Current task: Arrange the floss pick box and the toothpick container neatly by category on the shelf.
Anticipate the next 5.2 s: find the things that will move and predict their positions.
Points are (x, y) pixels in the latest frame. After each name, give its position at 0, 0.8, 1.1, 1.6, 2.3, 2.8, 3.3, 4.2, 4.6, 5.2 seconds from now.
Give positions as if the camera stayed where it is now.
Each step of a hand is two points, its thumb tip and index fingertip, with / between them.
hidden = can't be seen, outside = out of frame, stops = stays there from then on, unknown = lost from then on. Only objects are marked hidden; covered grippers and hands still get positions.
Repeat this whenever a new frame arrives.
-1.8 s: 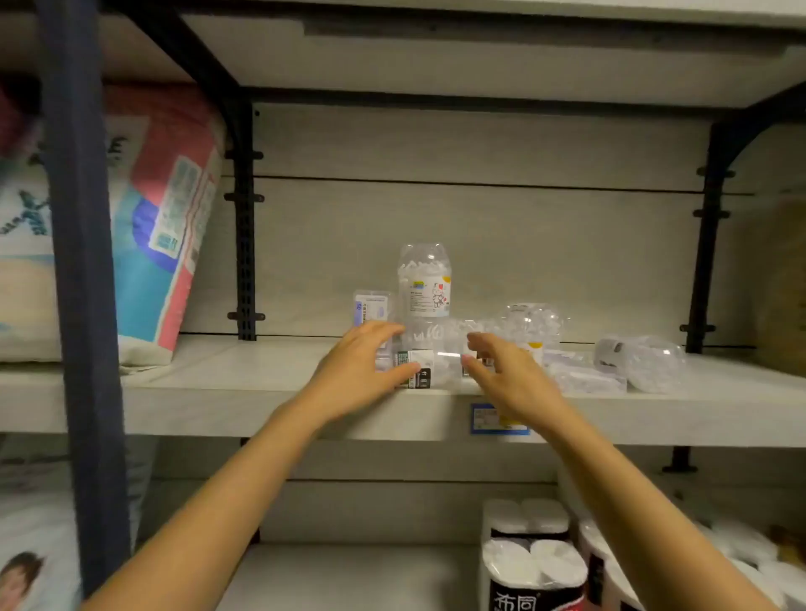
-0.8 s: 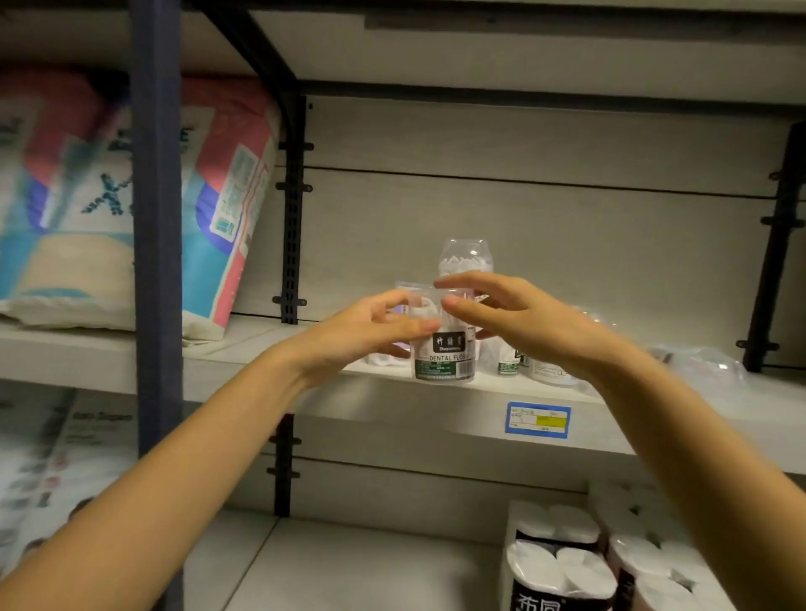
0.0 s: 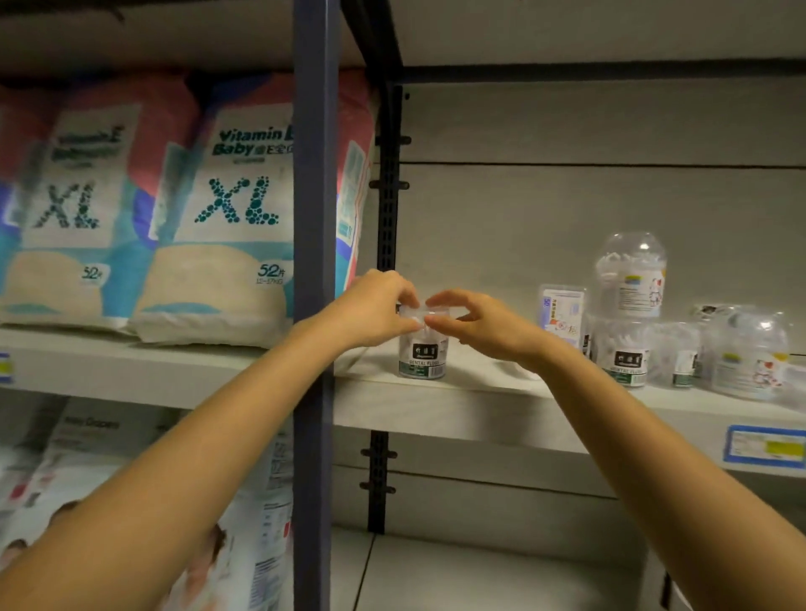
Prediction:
small clear floss jar with black and green label: (423, 344) (409, 332) (418, 332) stops
flat floss pick box with purple label: (563, 319) (563, 319) (563, 319) (558, 318) (613, 327) (801, 369) outside outside outside outside
left hand: (424, 321)/(421, 299) (394, 307)/(400, 296) (453, 288)/(455, 282) (559, 303)/(520, 288) (577, 331)/(547, 307) outside/(715, 352) outside outside outside outside
right hand: (424, 317)/(424, 301) (422, 316)/(419, 293) (491, 330)/(474, 319) (644, 377)/(627, 374) (673, 343)/(633, 291) outside/(794, 326) outside outside outside outside

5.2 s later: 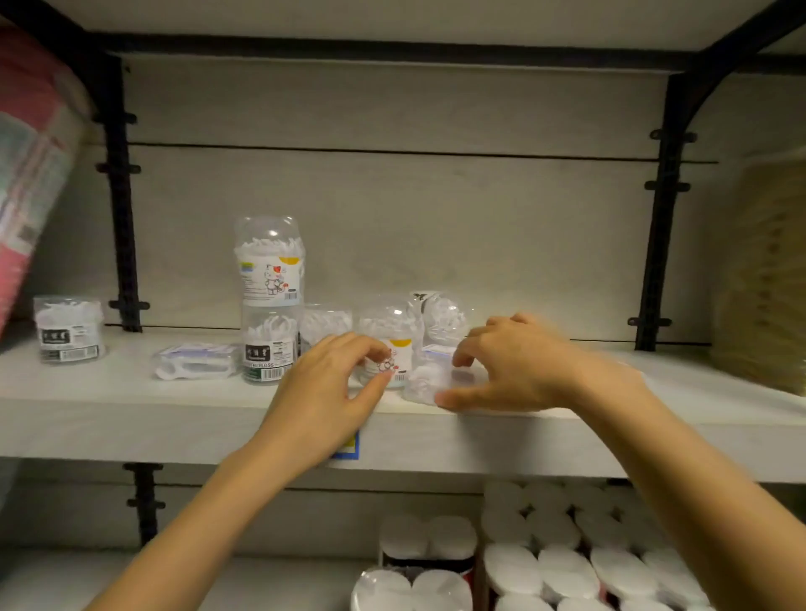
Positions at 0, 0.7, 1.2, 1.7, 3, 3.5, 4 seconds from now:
flat floss pick box with purple label: (438, 384) (426, 331) (461, 304) (631, 309) (647, 361) stops
flat floss pick box with purple label: (438, 357) (438, 357) (438, 357) (438, 357) (438, 357) (439, 358) (445, 335)
left hand: (392, 370)/(393, 359) (399, 326)/(414, 305) (450, 345)/(434, 258) (623, 320)/(590, 299) (528, 275)/(525, 286) (397, 319)/(394, 331) (384, 313)/(385, 319)
right hand: (430, 394)/(449, 362) (422, 281)/(410, 308) (466, 347)/(466, 259) (659, 325)/(621, 289) (626, 308)/(613, 297) (434, 372)/(467, 357) (437, 339)/(454, 314)

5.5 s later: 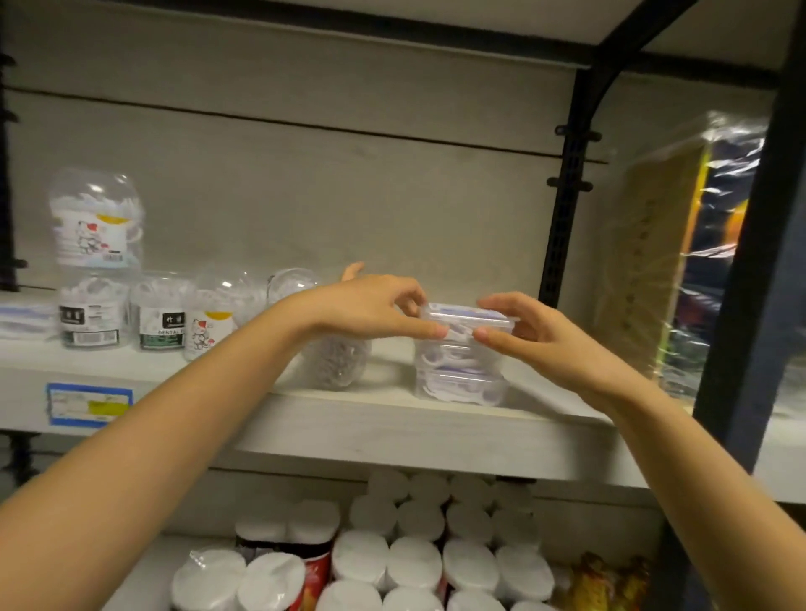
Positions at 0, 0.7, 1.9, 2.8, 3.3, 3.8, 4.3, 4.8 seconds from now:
flat floss pick box with purple label: (461, 385) (442, 363) hidden (437, 365) stops
flat floss pick box with purple label: (461, 357) (445, 338) hidden hidden hidden (446, 342) stops
flat floss pick box with purple label: (465, 322) (446, 313) (437, 311) stops
domed floss jar with green-hatted girl label: (335, 359) (335, 359) (286, 311) (280, 282) (548, 311) (529, 353) (505, 336) (505, 329)
left hand: (451, 327)/(432, 309) (422, 359)/(415, 301) (273, 346)/(287, 266) (262, 337)/(285, 263) (518, 289)/(532, 230) (539, 313)/(545, 289) (501, 290)/(506, 288) (308, 340)/(304, 365)
right hand: (474, 336)/(470, 298) (449, 386)/(444, 332) (277, 272)/(284, 291) (283, 261)/(313, 257) (537, 301)/(548, 265) (532, 340)/(528, 293) (509, 320)/(512, 284) (385, 361)/(383, 369)

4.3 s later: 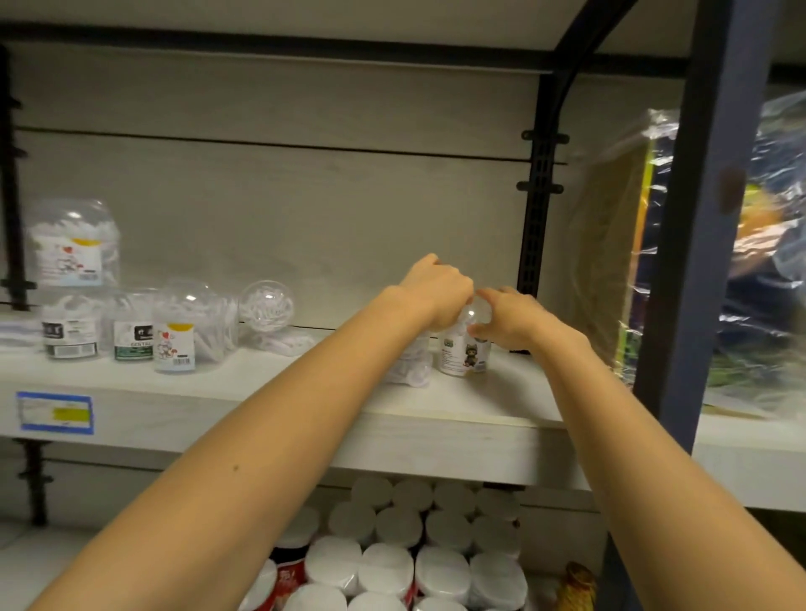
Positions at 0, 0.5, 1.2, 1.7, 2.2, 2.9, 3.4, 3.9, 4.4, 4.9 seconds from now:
domed floss jar with green-hatted girl label: (266, 307) (266, 307) (267, 297) (172, 281) (94, 305) (151, 307) (434, 316) (482, 361) (471, 354) (464, 350)
left hand: (458, 295)/(467, 293) (241, 347)/(237, 371) (83, 346)/(77, 367) (63, 271)/(107, 260) (55, 308)/(124, 282) (108, 276)/(173, 271) (412, 291)/(432, 277) (478, 349)/(469, 317) (470, 333)/(483, 290) (326, 350)/(319, 377)
right hand: (469, 324)/(476, 288) (317, 366)/(315, 373) (245, 325)/(268, 274) (188, 303)/(148, 247) (60, 294)/(107, 244) (137, 269)/(166, 254) (447, 289)/(435, 255) (488, 347)/(497, 296) (475, 330)/(476, 297) (365, 377)/(375, 367)

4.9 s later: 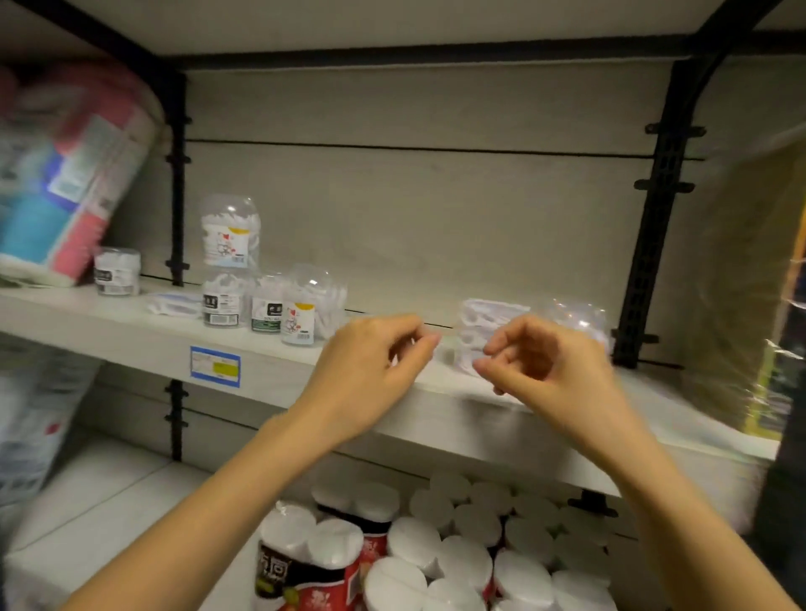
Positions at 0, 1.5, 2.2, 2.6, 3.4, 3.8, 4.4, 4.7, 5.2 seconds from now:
domed floss jar with white bear label: (307, 306) (252, 287) (450, 333) (625, 337) (634, 358) (623, 352) hidden hidden hidden
left hand: (439, 336)/(428, 360) (196, 332)/(208, 225) (412, 300)/(430, 254) (608, 311)/(611, 272) (605, 309)/(613, 322) (614, 294)/(625, 311) (436, 317)/(446, 324) (246, 318)/(257, 322) (177, 219)/(190, 202)
right hand: (473, 365)/(484, 357) (193, 254)/(230, 244) (418, 314)/(446, 265) (592, 331)/(603, 269) (638, 330)/(637, 318) (629, 309)/(623, 305) (499, 339)/(498, 335) (334, 341)/(332, 341) (242, 224)/(255, 206)

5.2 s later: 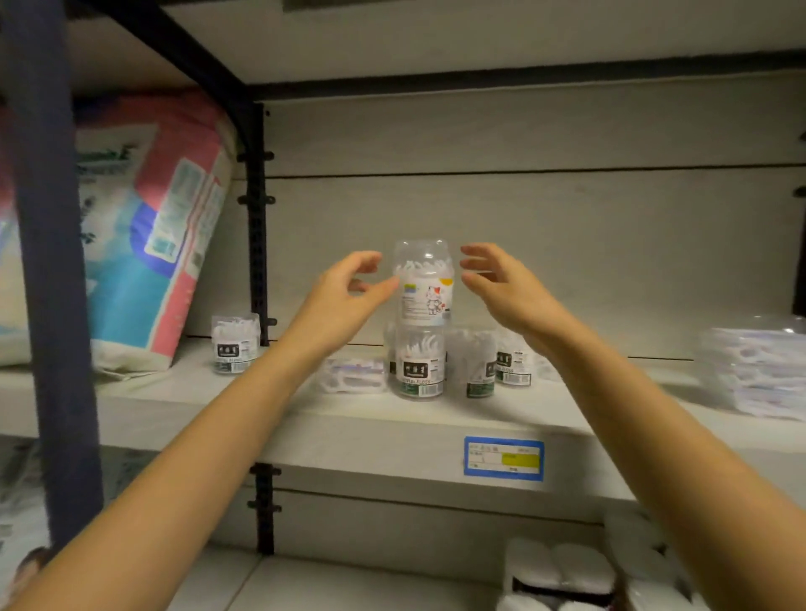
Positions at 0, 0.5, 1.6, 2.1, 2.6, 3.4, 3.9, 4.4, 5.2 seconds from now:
domed floss jar with white bear label: (424, 283) (431, 259) outside outside outside outside stops
flat floss pick box with purple label: (547, 368) (547, 368) (547, 368) (547, 368) (547, 368) (547, 368) (547, 368) (555, 367) (626, 356)
left hand: (397, 276)/(388, 253) (419, 261)/(410, 249) outside outside outside (715, 323)/(693, 335) (658, 313)/(669, 331) (559, 340)/(562, 354) (639, 394)/(608, 312)
right hand: (464, 273)/(458, 250) (490, 283)/(460, 244) outside outside outside outside/(780, 320) (770, 330)/(735, 332) (571, 384)/(579, 365) (687, 338)/(638, 308)

